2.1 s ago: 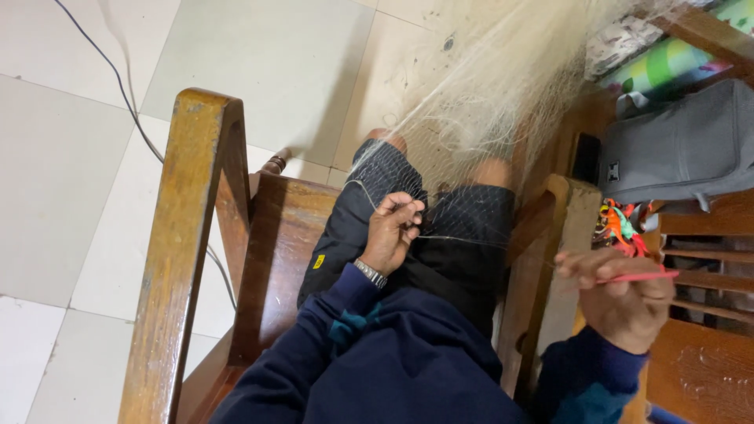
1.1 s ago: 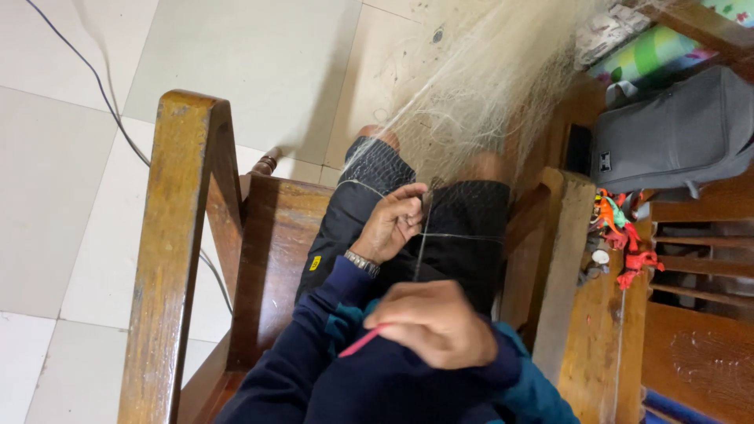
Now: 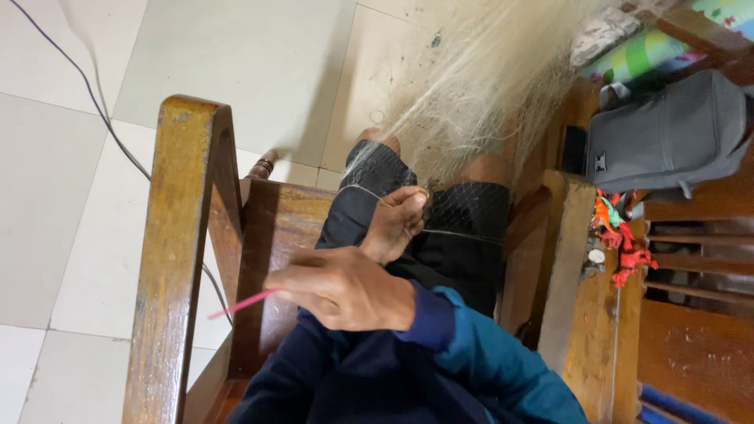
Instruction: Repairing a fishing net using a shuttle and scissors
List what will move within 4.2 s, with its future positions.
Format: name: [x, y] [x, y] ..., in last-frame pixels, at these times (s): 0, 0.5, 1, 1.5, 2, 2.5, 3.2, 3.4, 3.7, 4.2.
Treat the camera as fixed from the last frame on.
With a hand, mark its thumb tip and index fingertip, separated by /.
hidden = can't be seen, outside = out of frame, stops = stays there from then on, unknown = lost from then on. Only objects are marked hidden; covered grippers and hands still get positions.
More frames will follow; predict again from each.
pink netting shuttle: [247, 303] [448, 211] [444, 200] [426, 187] [411, 197] [333, 375] [398, 325] [557, 276] [531, 261] [443, 275]
white fishing net: [474, 100] [477, 106] [486, 99] [484, 99] [483, 98] [487, 101] [481, 98] [480, 102] [469, 100] [506, 86]
left hand: [423, 199]/[426, 194] [424, 191]/[427, 196] [425, 190]/[429, 196] [423, 191]/[427, 195] [425, 193]/[427, 194] [417, 205]/[423, 199] [417, 202]/[422, 199] [410, 208]/[415, 201] [404, 209]/[401, 203] [395, 258]/[396, 222]
right hand: [294, 277]/[280, 275] [464, 210]/[463, 201] [456, 207]/[454, 201] [447, 198]/[444, 184] [420, 196]/[421, 194] [353, 355]/[350, 357] [410, 321]/[403, 323] [542, 285]/[536, 275] [529, 268]/[528, 265] [446, 273]/[445, 269]

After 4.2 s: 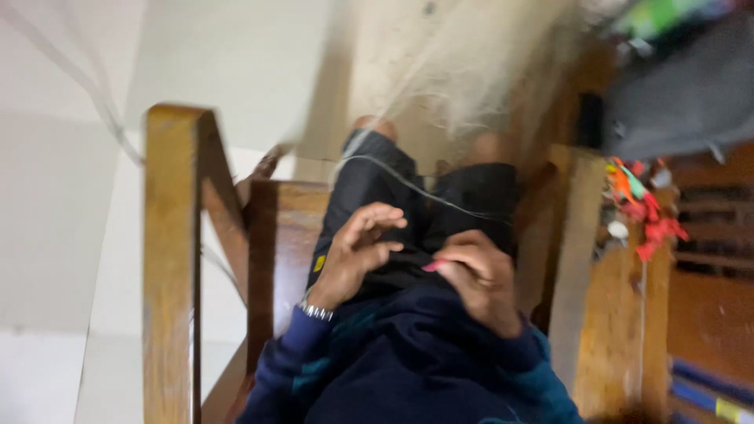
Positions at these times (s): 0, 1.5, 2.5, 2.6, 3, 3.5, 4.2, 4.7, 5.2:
pink netting shuttle: [436, 266] [386, 239] [411, 264] [410, 263] [406, 263] [405, 262] [403, 264] [404, 264] [446, 215]
black-handled scissors: hidden hidden [477, 218] [475, 213] [474, 210] [472, 211] [469, 213] [477, 224] [674, 230]
left hand: [388, 250]/[390, 212] [405, 242]/[414, 244] [398, 263]/[402, 261] [397, 263]/[400, 262] [392, 260]/[396, 261] [389, 260]/[394, 260] [387, 261]/[392, 262] [409, 260]/[411, 266] [423, 236]/[434, 233]
right hand: [439, 264]/[437, 260] [596, 315]/[593, 307] [495, 252]/[461, 240] [492, 243]/[459, 231] [486, 243]/[458, 225] [480, 245]/[456, 223] [475, 247]/[457, 226] [480, 264]/[460, 236] [641, 249]/[653, 223]

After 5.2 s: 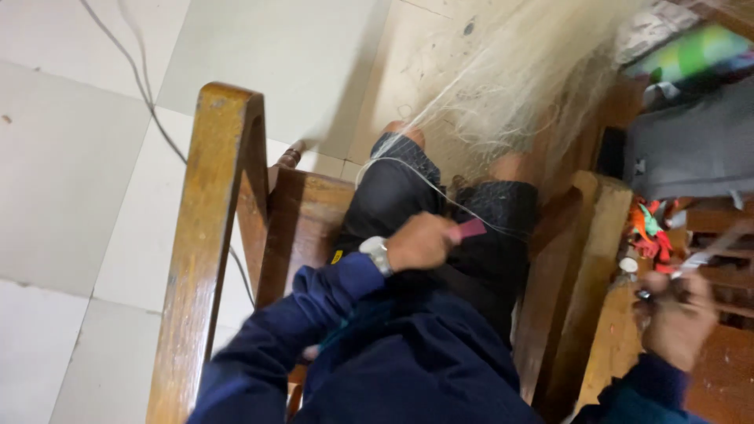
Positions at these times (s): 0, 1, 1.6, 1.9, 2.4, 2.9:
pink netting shuttle: [463, 231] [402, 244] [377, 216] [393, 213] [439, 247] [438, 244]
black-handled scissors: [686, 269] [560, 283] stops
white fishing net: [518, 82] [514, 107] [509, 119] [511, 123] [517, 116] [519, 112]
left hand: [438, 249]/[449, 247] [418, 227]/[420, 223] [388, 195]/[385, 190] [408, 195]/[403, 190] [459, 231]/[461, 234] [455, 226]/[459, 227]
right hand: [653, 283]/[666, 259] [562, 288]/[569, 264] [480, 254]/[474, 242] [476, 254]/[467, 246] [473, 256]/[466, 252] [481, 253]/[480, 240]

